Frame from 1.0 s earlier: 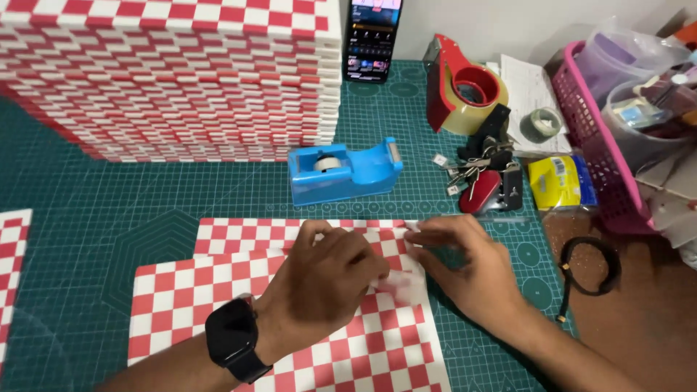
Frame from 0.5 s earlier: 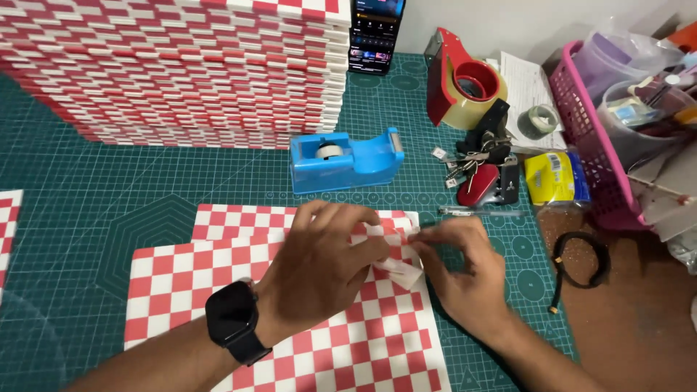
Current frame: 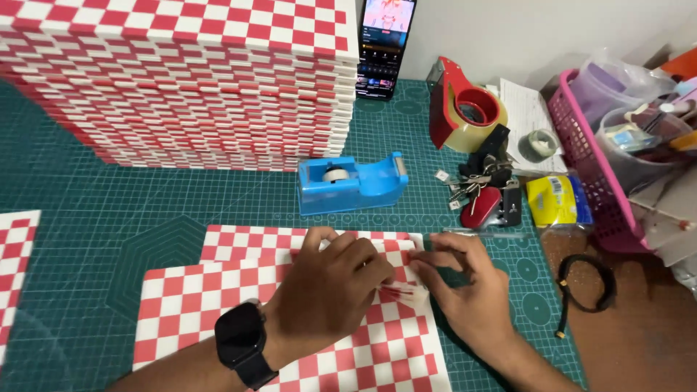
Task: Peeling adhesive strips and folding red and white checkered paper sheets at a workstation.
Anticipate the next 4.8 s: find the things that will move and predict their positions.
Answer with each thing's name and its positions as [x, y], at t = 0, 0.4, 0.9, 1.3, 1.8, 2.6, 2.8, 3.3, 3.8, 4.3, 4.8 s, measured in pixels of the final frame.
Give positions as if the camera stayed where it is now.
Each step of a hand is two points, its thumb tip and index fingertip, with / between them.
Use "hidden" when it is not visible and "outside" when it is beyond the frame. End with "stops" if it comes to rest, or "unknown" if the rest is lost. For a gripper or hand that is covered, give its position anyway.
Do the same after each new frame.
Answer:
left hand: [375, 273]/[381, 278] [375, 274]/[388, 277] [371, 278]/[381, 286] [358, 267]/[383, 279] [373, 273]/[382, 278] [379, 273]/[379, 280] [378, 270]/[379, 280] stops
right hand: [416, 267]/[436, 239] [419, 269]/[427, 259] [416, 271]/[428, 249] [432, 265]/[438, 255] [414, 272]/[424, 258] [418, 281]/[429, 265] [434, 266]/[438, 249] [413, 271]/[414, 254] [415, 271]/[425, 235] [418, 279]/[434, 260] [410, 275]/[422, 249]

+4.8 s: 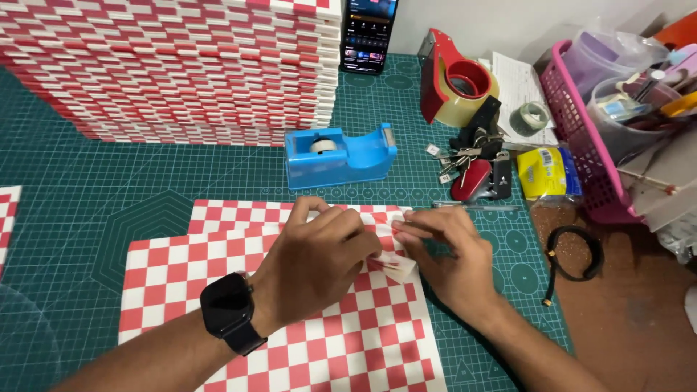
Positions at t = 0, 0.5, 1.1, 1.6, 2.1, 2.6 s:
left hand: [362, 236]/[365, 254] [363, 240]/[369, 248] [363, 240]/[373, 246] [361, 240]/[371, 252] [358, 233]/[375, 241] [362, 239]/[369, 252]
right hand: [400, 246]/[410, 218] [408, 248]/[425, 219] [419, 241]/[424, 216] [400, 247]/[412, 218] [401, 240]/[413, 211] [397, 251]/[410, 231]

